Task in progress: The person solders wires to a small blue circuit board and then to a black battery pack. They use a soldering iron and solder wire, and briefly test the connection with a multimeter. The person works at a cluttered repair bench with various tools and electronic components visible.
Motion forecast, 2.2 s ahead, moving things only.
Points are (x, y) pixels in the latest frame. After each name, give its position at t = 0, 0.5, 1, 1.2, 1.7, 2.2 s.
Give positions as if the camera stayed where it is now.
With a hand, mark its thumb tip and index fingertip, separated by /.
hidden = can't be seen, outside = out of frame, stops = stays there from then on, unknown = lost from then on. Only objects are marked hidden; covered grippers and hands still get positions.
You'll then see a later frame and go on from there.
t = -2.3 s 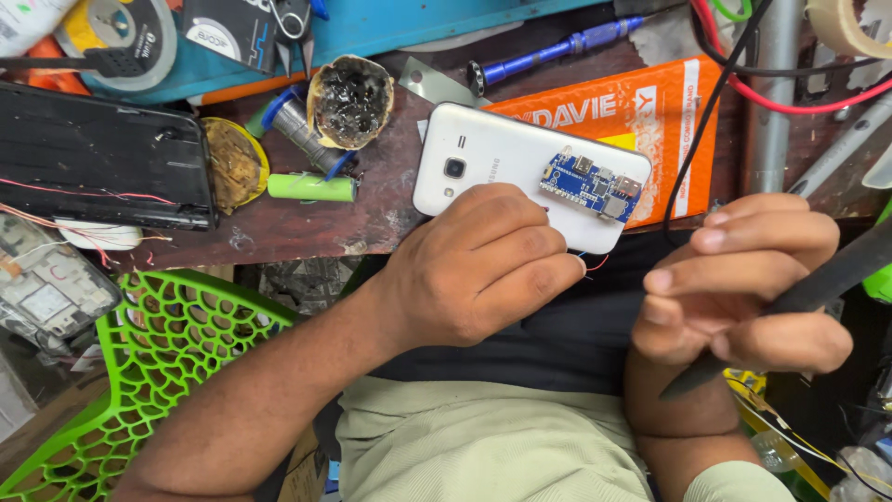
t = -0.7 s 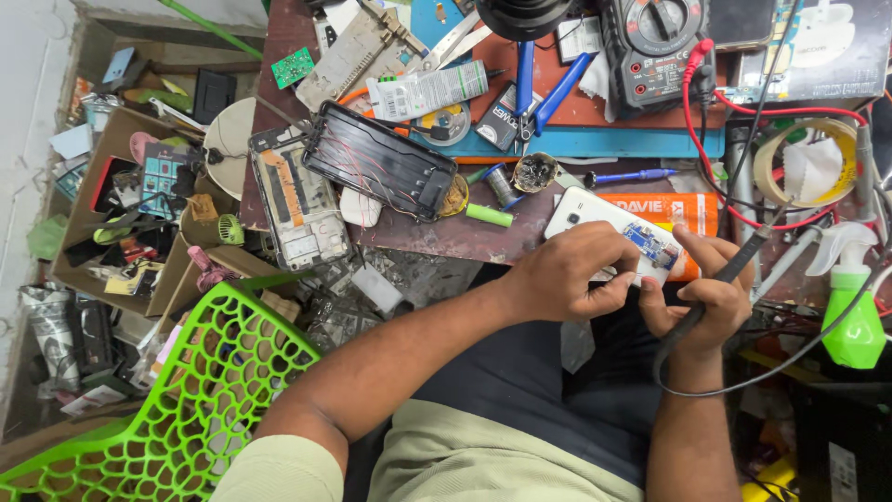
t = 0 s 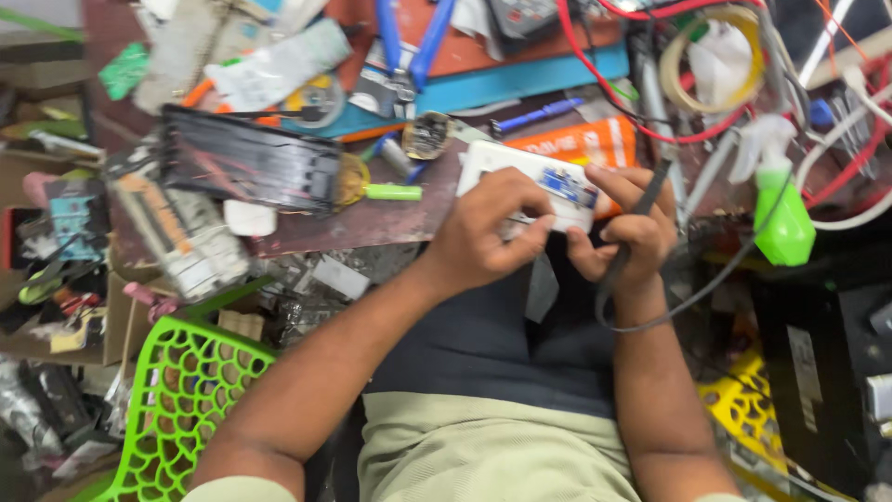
black soldering iron: (645, 202) (692, 196) (683, 184) (679, 180) (686, 187) (664, 184)
thin red and blue wires: hidden (574, 217) (584, 214) (586, 211) (596, 213) (583, 209)
left hand: (545, 226)/(540, 213) (553, 220)/(551, 208) (560, 206)/(563, 200) (570, 212)/(572, 199) (587, 221)/(580, 208) (575, 218)/(573, 205)
right hand: (567, 218)/(617, 224) (588, 223)/(655, 226) (589, 216)/(650, 218) (592, 208)/(650, 216) (596, 215)/(654, 220) (579, 211)/(631, 218)

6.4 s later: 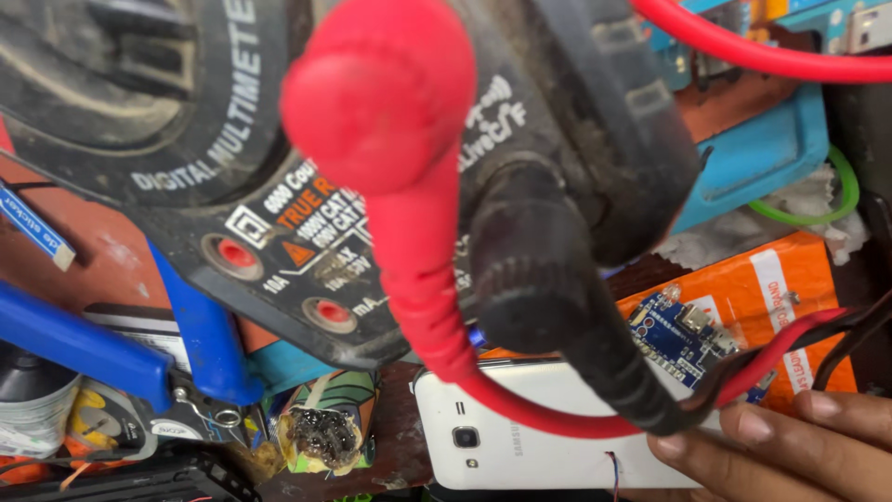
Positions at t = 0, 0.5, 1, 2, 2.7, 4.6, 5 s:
blue-handled wire cutters: (160, 356) (160, 356) (160, 356) (160, 356) (160, 356) (160, 356) (305, 384)
white Samsung phone: hidden hidden (583, 412) (632, 406) stops
thin red and blue wires: (613, 474) (613, 474) outside outside outside hidden hidden
left hand: (514, 125)/(501, 110) (545, 308)/(534, 302) outside outside outside outside outside

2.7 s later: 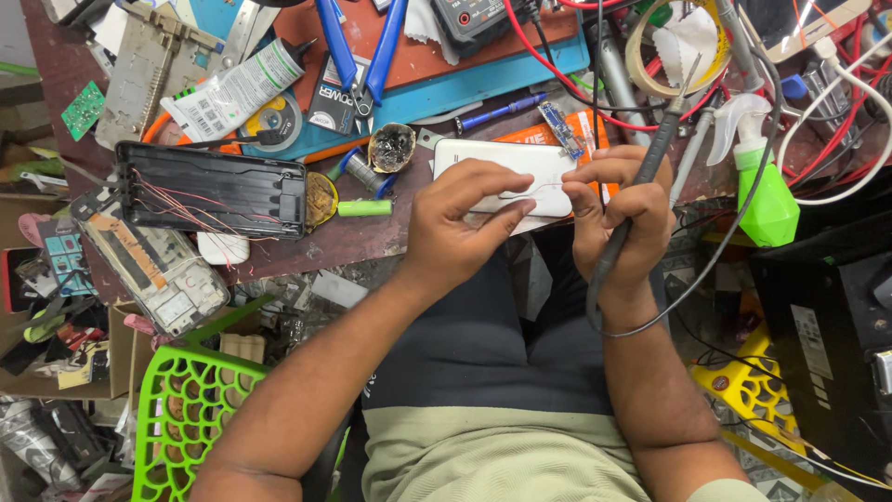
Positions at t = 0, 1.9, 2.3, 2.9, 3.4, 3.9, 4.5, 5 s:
blue-handled wire cutters: (361, 72) (361, 72) (362, 66) (692, 175) (605, 183) (603, 200) (650, 199) (573, 222)
thin red and blue wires: (538, 190) hidden hidden (518, 188) (537, 188) (541, 194) (521, 188) (524, 193)
left hand: (524, 211)/(524, 184) (521, 166)/(519, 150) (523, 203)/(520, 193) (523, 193)/(514, 184) (528, 197)/(521, 184) (530, 200)/(530, 178) (512, 200)/(506, 195) (522, 197)/(515, 187)

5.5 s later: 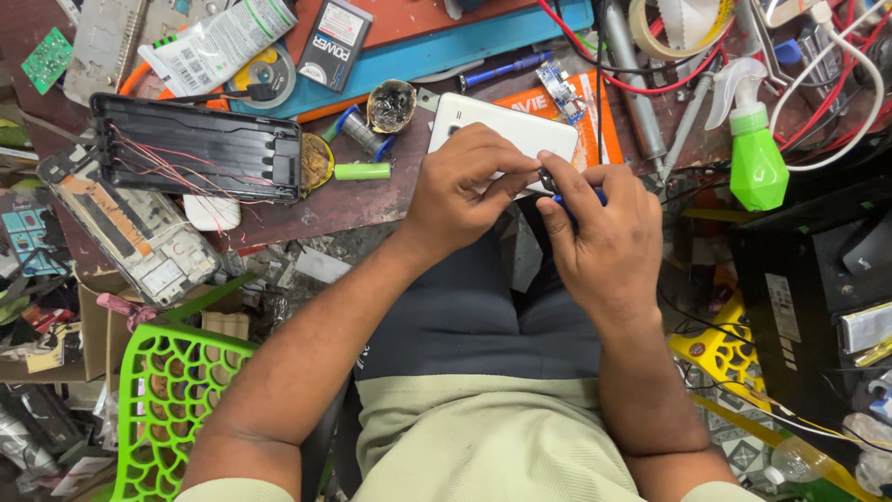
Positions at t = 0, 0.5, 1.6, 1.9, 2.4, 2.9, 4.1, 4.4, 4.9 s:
blue-handled wire cutters: (571, 195) (564, 203) (723, 34) (704, 42) stops
thin red and blue wires: (538, 172) (526, 184) (500, 178) (493, 177) (517, 190) (549, 181) (555, 189) (537, 177) (534, 182)
left hand: (531, 179)/(529, 166) (515, 177)/(514, 173) (504, 143)/(520, 124) (470, 158)/(499, 114) (486, 186)/(523, 160) (540, 186)/(537, 171) (537, 192)/(534, 180) (531, 175)/(536, 161) (532, 183)/(528, 167)
right hand: (537, 202)/(547, 158) (534, 207)/(547, 165) (642, 101)/(672, 62) (554, 199)/(559, 185) (544, 191)/(543, 183) (582, 172)/(561, 178) (573, 186)/(580, 185) (555, 193)/(555, 171) (532, 201)/(537, 179)

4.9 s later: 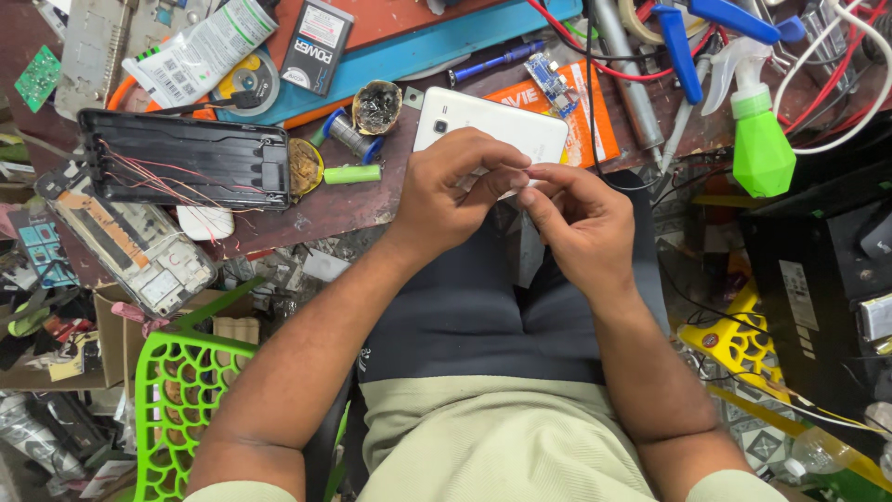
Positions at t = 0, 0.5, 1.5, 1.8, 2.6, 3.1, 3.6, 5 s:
thin red and blue wires: (527, 177) (529, 183) (528, 178) (529, 186) (510, 189) (527, 187) stops
right hand: (527, 196)/(531, 174) (546, 181)/(539, 182) (530, 182)/(544, 180) (547, 179)/(538, 190) (518, 198)/(516, 193) (558, 185)/(529, 207) (525, 193)/(548, 181) (541, 190)/(538, 201)

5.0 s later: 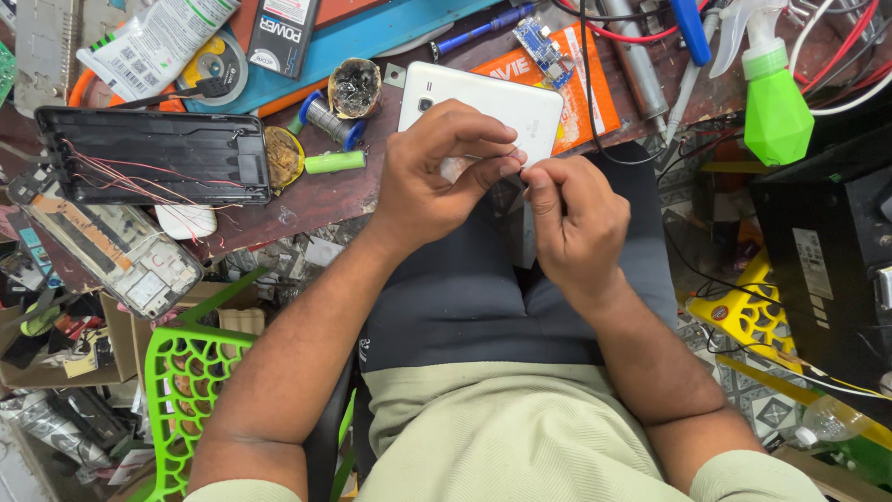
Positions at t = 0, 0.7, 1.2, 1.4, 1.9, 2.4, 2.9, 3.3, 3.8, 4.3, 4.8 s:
thin red and blue wires: (523, 169) (521, 168) (530, 168) (516, 168) (512, 169) (520, 173) (520, 172) (516, 167) (509, 167) (528, 130) (531, 132)
left hand: (511, 162)/(507, 136) (511, 162)/(508, 136) (514, 174)/(509, 138) (512, 175)/(510, 136) (512, 180)/(513, 137) (510, 191)/(520, 144) (515, 186)/(522, 136) (502, 186)/(513, 129) (503, 177)/(503, 125) (509, 156)/(507, 115) (510, 152)/(509, 112)
right hand: (537, 167)/(535, 179) (517, 170)/(533, 170) (541, 166)/(551, 157) (521, 164)/(540, 157) (518, 165)/(531, 158) (536, 167)/(536, 187) (520, 181)/(538, 168) (542, 154)/(540, 150) (543, 163)/(538, 124) (581, 146)/(579, 140) (569, 151)/(576, 133)

